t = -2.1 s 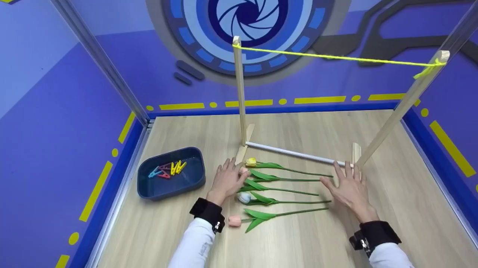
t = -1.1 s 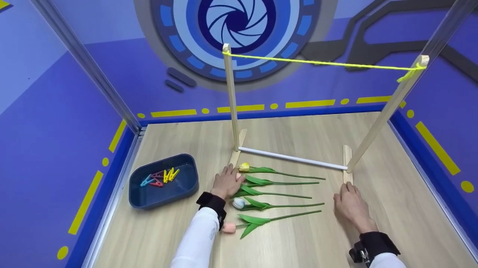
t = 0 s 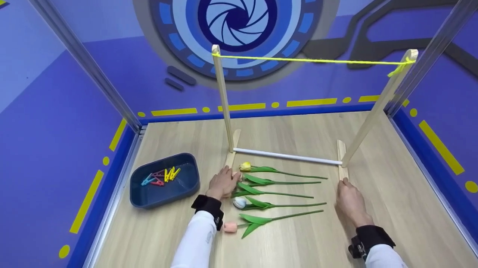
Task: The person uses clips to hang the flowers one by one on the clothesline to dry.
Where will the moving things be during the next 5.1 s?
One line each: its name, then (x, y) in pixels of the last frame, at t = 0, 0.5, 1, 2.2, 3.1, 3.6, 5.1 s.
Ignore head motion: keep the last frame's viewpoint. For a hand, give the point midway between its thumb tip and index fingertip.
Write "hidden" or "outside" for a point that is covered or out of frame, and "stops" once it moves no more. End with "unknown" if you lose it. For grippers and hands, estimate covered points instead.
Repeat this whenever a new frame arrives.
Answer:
wooden clothesline rack with yellow string: (288, 156) (277, 158) (272, 160) stops
left hand: (239, 173) (230, 180) (226, 186) (225, 191) (223, 191) (186, 186) (179, 199)
right hand: (344, 189) (334, 183) (330, 182) stops

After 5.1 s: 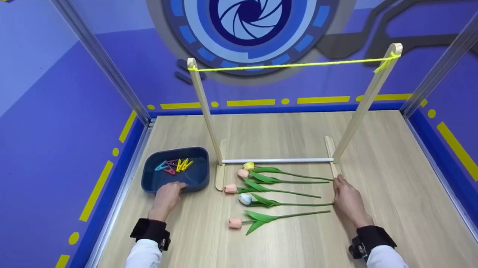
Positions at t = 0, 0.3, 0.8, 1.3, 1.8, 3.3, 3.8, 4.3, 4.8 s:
yellow clothes clip: (187, 165) (190, 162) (192, 162) (192, 162) (192, 162) (195, 164) (196, 167) (198, 169) (200, 170)
left hand: (186, 192) (186, 190) (188, 189) (188, 189) (192, 177) (202, 174) (198, 171) (198, 177) (200, 176)

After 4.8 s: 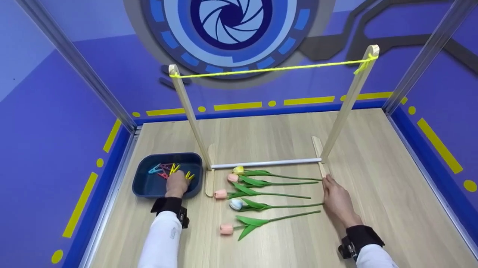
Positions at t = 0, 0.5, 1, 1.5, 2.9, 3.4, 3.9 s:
yellow clothes clip: (189, 177) (183, 168) (196, 169) (225, 176) (265, 191) (268, 192) (269, 193)
left hand: (189, 183) (187, 173) (200, 172) (228, 179) (266, 192) (269, 193) (271, 195)
right hand: (327, 184) (327, 184) (326, 183) (322, 179) (271, 192) (271, 195) (274, 197)

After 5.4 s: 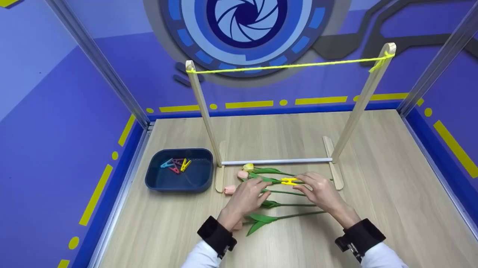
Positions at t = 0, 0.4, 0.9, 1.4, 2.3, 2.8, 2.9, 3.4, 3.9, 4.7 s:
yellow clothes clip: (289, 182) (296, 179) (307, 175) (316, 173) (322, 173) (328, 173) (329, 172) (326, 176) (315, 179) (311, 180)
pink artificial tulip: (270, 219) (270, 219) (270, 219) (270, 219) (271, 217) (272, 208) (272, 205) (265, 187) (252, 171) (235, 148)
left hand: (274, 190) (274, 198) (278, 211) (277, 218) (276, 218) (278, 211) (278, 208) (269, 191) (258, 173) (242, 149)
right hand: (296, 185) (303, 184) (313, 180) (322, 179) (328, 179) (334, 179) (335, 179) (332, 182) (321, 184) (317, 187)

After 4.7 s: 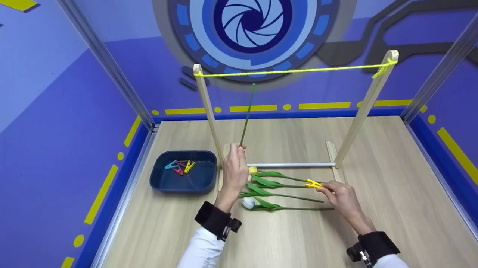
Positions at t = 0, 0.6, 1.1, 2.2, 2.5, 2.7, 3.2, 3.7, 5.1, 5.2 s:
yellow clothes clip: (314, 184) (312, 183) (307, 179) (279, 127) (267, 108) (259, 97) (245, 72) (234, 74) (233, 79) (233, 79)
pink artificial tulip: (240, 150) (232, 135) stops
left hand: (246, 151) (239, 136) (238, 134) stops
right hand: (320, 191) (319, 190) (314, 184) (287, 133) (275, 113) (267, 101) (253, 78) (244, 77) (253, 91) (258, 99)

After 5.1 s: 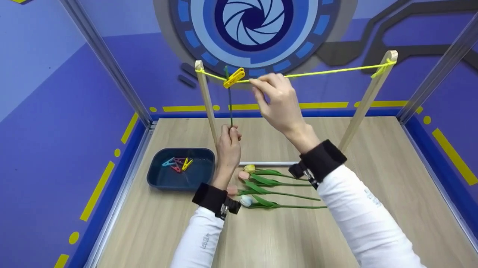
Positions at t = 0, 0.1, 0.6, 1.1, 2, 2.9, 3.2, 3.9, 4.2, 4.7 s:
yellow clothes clip: (187, 164) (187, 164) (187, 164) (187, 164) hidden (189, 161) (189, 162) (192, 165) (195, 167) (199, 173)
pink artificial tulip: (232, 130) (231, 130) (235, 127) (240, 120) stops
left hand: (239, 131) (239, 130) (237, 131) (237, 141) (204, 163) (193, 168) (193, 171) (197, 175) (199, 178) (202, 186)
right hand: (254, 88) (259, 96) (280, 141) (297, 161) (287, 180) (272, 185) (269, 188) (265, 191) stops

